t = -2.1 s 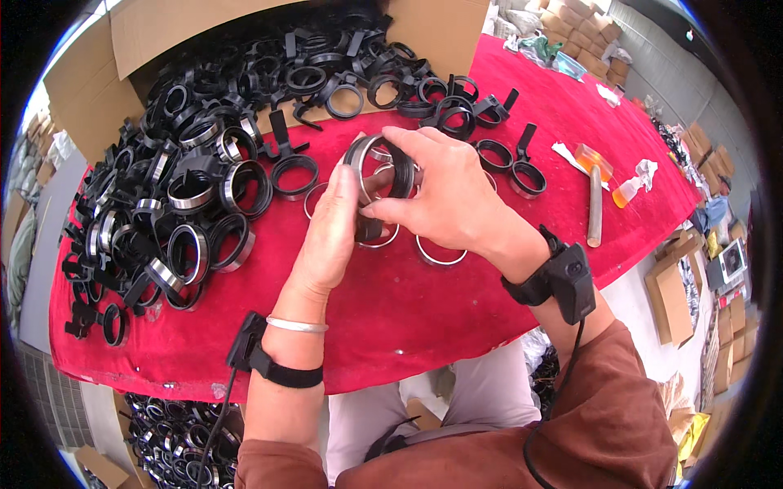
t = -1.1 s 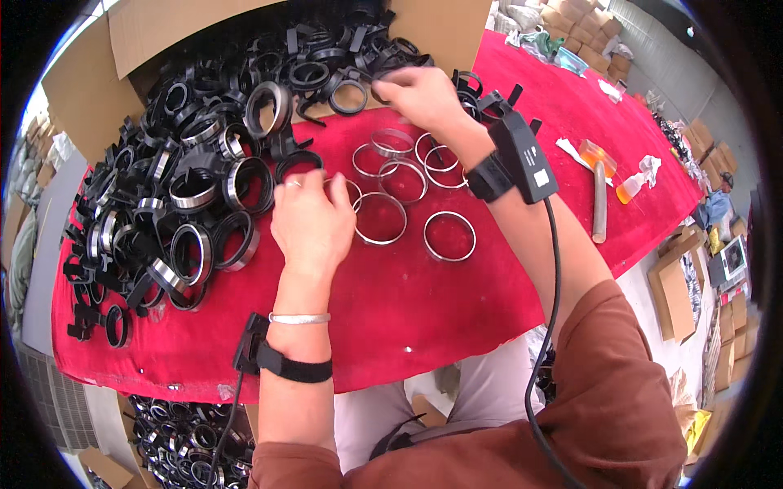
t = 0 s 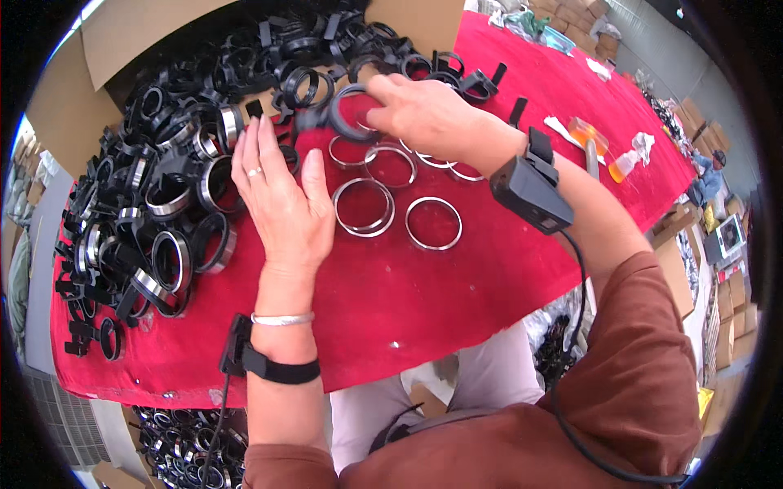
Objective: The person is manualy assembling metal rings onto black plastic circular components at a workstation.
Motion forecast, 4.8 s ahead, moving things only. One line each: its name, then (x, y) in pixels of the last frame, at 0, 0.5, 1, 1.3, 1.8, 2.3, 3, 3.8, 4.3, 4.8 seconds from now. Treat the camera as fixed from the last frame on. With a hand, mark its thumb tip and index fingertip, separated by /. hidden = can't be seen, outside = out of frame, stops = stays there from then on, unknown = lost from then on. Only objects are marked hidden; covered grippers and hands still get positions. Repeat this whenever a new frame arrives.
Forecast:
black plastic ring holder: (356, 112) (274, 142) (272, 132) (273, 134) (274, 134) (273, 132) (292, 126) (331, 144) (337, 154) (238, 59)
silver metal ring: (362, 204) (362, 204) (370, 208) (380, 221) (384, 242) (374, 268) (382, 285) (321, 145) (333, 153) (232, 57)
left hand: (315, 157)/(272, 123) (241, 147)/(271, 154) (236, 146)/(273, 143) (237, 145)/(273, 143) (236, 146)/(275, 138) (238, 143)/(276, 134) (262, 132)/(295, 124) (290, 144)/(311, 122) (287, 141)/(328, 155) (263, 156)/(276, 160)
right hand: (389, 130)/(382, 123) (364, 197)/(360, 143) (392, 216)/(359, 185) (392, 250)/(374, 184) (377, 286)/(394, 201) (390, 286)/(358, 275) (389, 305)/(378, 259) (338, 173)/(314, 102) (316, 92)/(325, 98) (241, 37)/(253, 44)

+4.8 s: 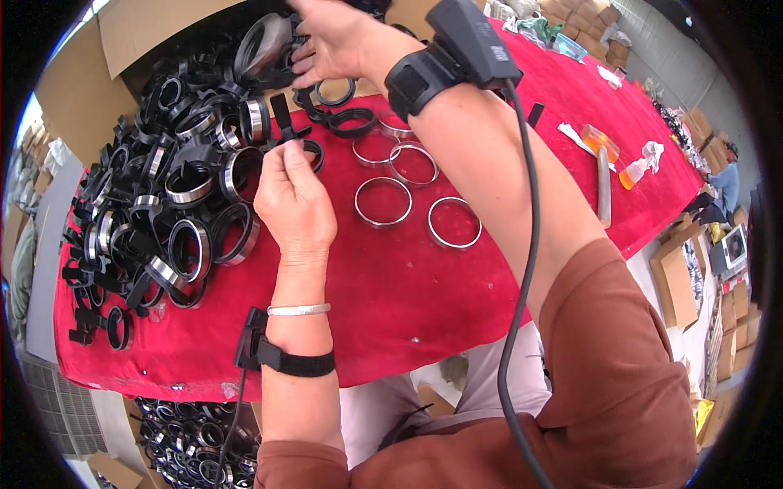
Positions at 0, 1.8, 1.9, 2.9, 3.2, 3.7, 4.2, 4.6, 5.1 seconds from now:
black plastic ring holder: (352, 122) (357, 142) (358, 144) (382, 155) (338, 147) (230, 140) (350, 167) stops
silver metal ring: (383, 202) (406, 161) (401, 158) (381, 156) (335, 147) (227, 137) (351, 159) stops
black plastic ring holder: (334, 90) (334, 90) (334, 90) (334, 90) (334, 90) (336, 86) (363, 99) (348, 125) (351, 131)
left hand: (291, 145)/(302, 150) (314, 132)/(345, 119) (319, 135)/(352, 124) (344, 133)/(370, 149) (318, 135)/(328, 148) (223, 147)/(144, 175) (338, 156)/(313, 127) (372, 161)/(352, 124) (351, 148)/(364, 138)
right hand: (272, 27)/(281, 36) (417, 200)/(404, 124) (417, 190)/(399, 116) (355, 78)/(375, 117) (355, 77)/(344, 117) (346, 113)/(349, 106) (383, 121)/(383, 109) (366, 130)/(361, 137) (425, 247)/(437, 191)

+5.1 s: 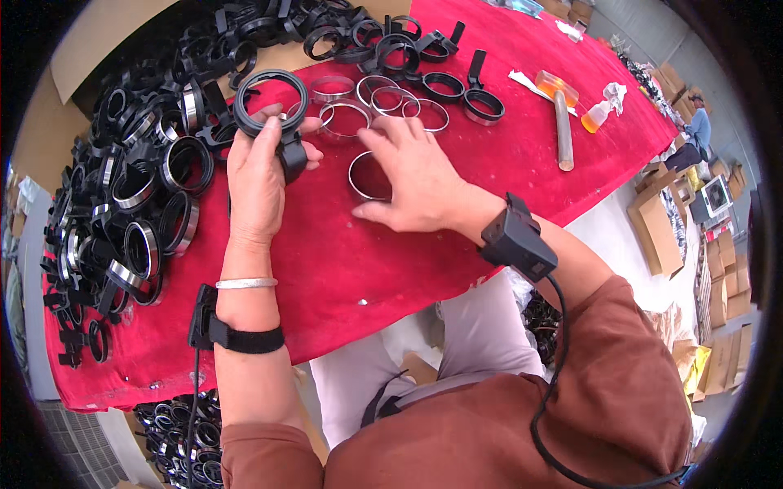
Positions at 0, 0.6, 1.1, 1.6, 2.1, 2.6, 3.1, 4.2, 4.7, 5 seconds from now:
black plastic ring holder: (270, 103) (292, 109) (311, 116) (336, 122) (352, 125) (305, 108) (244, 94) hidden hidden hidden
silver metal ring: (374, 176) (384, 184) (421, 190) (430, 194) (339, 126) (303, 108) (251, 93) hidden hidden hidden
black plastic ring holder: (442, 87) (442, 87) (442, 87) (442, 87) (442, 87) (442, 87) (442, 87) (357, 105) (261, 105) (267, 101)
silver metal ring: (345, 120) (345, 120) (345, 120) (345, 120) (345, 120) (345, 120) (345, 120) (345, 120) (359, 148) (357, 160)
left hand: (269, 119)/(285, 107) (269, 117)/(293, 108) (277, 118)/(312, 108) (291, 118)/(320, 101) (308, 121)/(328, 101) (258, 110)/(302, 115) (284, 127)/(273, 98) (341, 142)/(325, 91) (275, 125)/(272, 119) (261, 112)/(266, 95)
right hand: (364, 207)/(368, 147) (400, 208)/(372, 163) (400, 198)/(433, 159) (451, 218)/(405, 176) (351, 153)/(342, 85) (317, 46)/(332, 99) (320, 142)/(323, 118) (370, 108)/(347, 99) (365, 174)/(360, 114) (378, 179)/(346, 134)

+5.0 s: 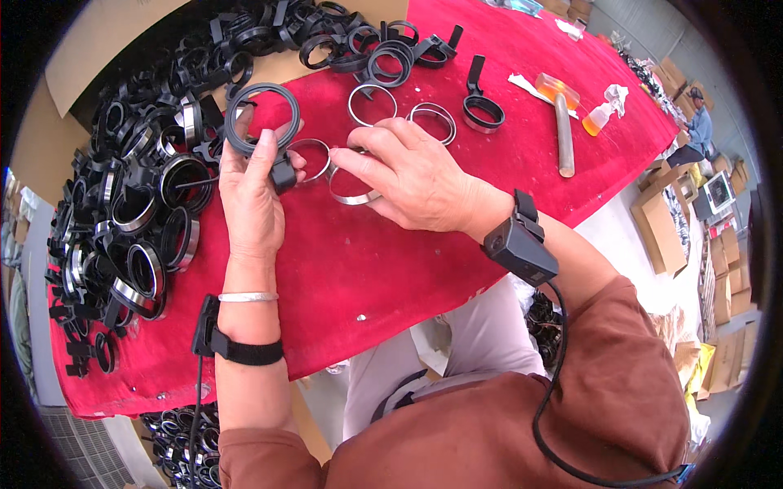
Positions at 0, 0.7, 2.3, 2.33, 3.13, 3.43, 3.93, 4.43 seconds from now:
black plastic ring holder: (262, 120) (327, 132) (241, 169) stops
silver metal ring: (355, 177) (311, 133) (234, 166) stops
black plastic ring holder: (388, 66) (388, 66) (388, 68) (391, 68) (283, 141) (271, 120) (275, 130) (266, 130)
silver metal ring: (306, 161) (306, 161) (306, 161) (306, 161) (306, 161) (353, 192) (351, 202) (355, 199)
left hand: (256, 133)/(261, 113) (279, 134)/(300, 114) (342, 186)/(330, 166) (339, 183)/(328, 165) (253, 138)/(281, 147) (240, 133)/(268, 130) (231, 138)/(266, 123) (229, 133)/(267, 114)
right hand: (376, 197)/(341, 154) (331, 161)/(316, 85) (402, 77)/(413, 76) (406, 73)/(415, 71) (376, 193)/(343, 142) (359, 210)/(358, 172) (390, 217)/(330, 178) (393, 206)/(338, 180)

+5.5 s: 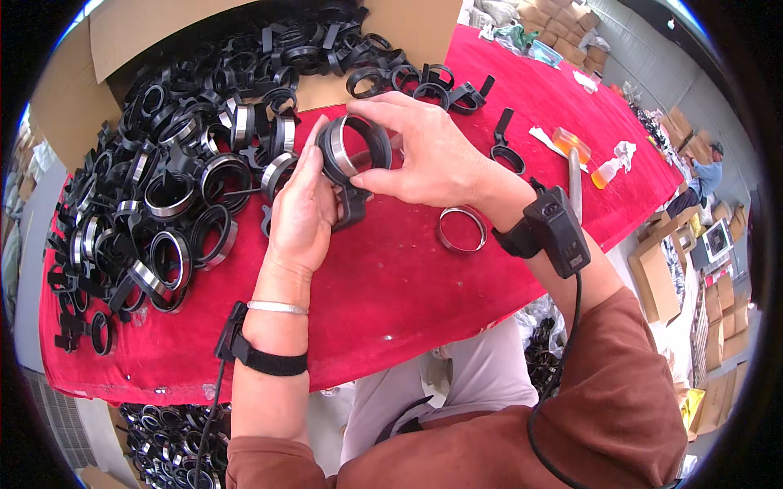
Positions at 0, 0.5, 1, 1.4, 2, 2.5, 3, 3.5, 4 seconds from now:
black plastic ring holder: (358, 150) (385, 180) (381, 67) (267, 141) stops
silver metal ring: (346, 150) (381, 180) (372, 65) (266, 133) stops
black plastic ring holder: (431, 97) (431, 97) (406, 101) (392, 105) (359, 141) (331, 144) stops
silver metal ring: (419, 149) (419, 149) (419, 149) (419, 149) (419, 149) (414, 153) (408, 174) (398, 195) (408, 203)
left hand: (310, 143)/(333, 121) (349, 159)/(366, 157) (406, 202)/(403, 176) (368, 190)/(348, 164) (340, 163)/(332, 147) (329, 160)/(334, 159) (289, 146)/(318, 132) (288, 145)/(320, 131) (293, 140)/(331, 136)
right hand: (365, 176)/(353, 107) (370, 109)/(371, 122) (405, 26)/(376, 56) (396, 126)/(398, 113) (392, 107)/(371, 119) (419, 178)/(427, 138) (430, 182)/(393, 149) (416, 202)/(378, 173) (396, 228)/(423, 182)

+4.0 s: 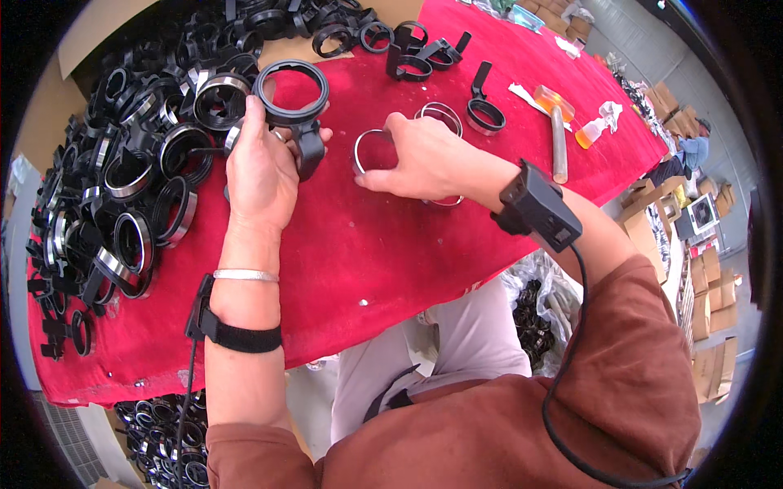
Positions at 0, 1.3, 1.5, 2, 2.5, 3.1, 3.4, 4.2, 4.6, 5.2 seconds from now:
black plastic ring holder: (291, 92) (323, 101) (321, 95) (366, 69) (280, 75) stops
silver metal ring: (379, 155) (308, 102) (318, 95) (363, 73) (280, 69) stops
black plastic ring holder: (412, 68) hidden hidden hidden (406, 70) (355, 125) (300, 94) (278, 104) (309, 98) (316, 94)
silver metal ring: (438, 119) (438, 119) (438, 119) (438, 119) (438, 119) (437, 121) (419, 119) (382, 197) (396, 208) (391, 167)
silver metal ring: (437, 125) (437, 125) (437, 125) (437, 125) (437, 125) (407, 123) (392, 122) (391, 133) stops
left hand: (250, 95)/(292, 89) (284, 97)/(311, 91) (279, 96)/(307, 96) (310, 108)/(295, 89) (351, 149)/(343, 119) (341, 165)/(310, 134) (323, 135)/(314, 127) (319, 135)/(305, 114) (272, 99)/(315, 95) (273, 98)/(329, 105)
right hand: (367, 184)/(395, 134) (319, 125)/(320, 62) (344, 44)/(339, 63) (377, 30)/(369, 75) (415, 87)/(414, 81) (430, 144)/(446, 108) (408, 143)/(416, 85) (418, 199)/(348, 194) (412, 231)/(386, 181) (416, 187)/(379, 142)

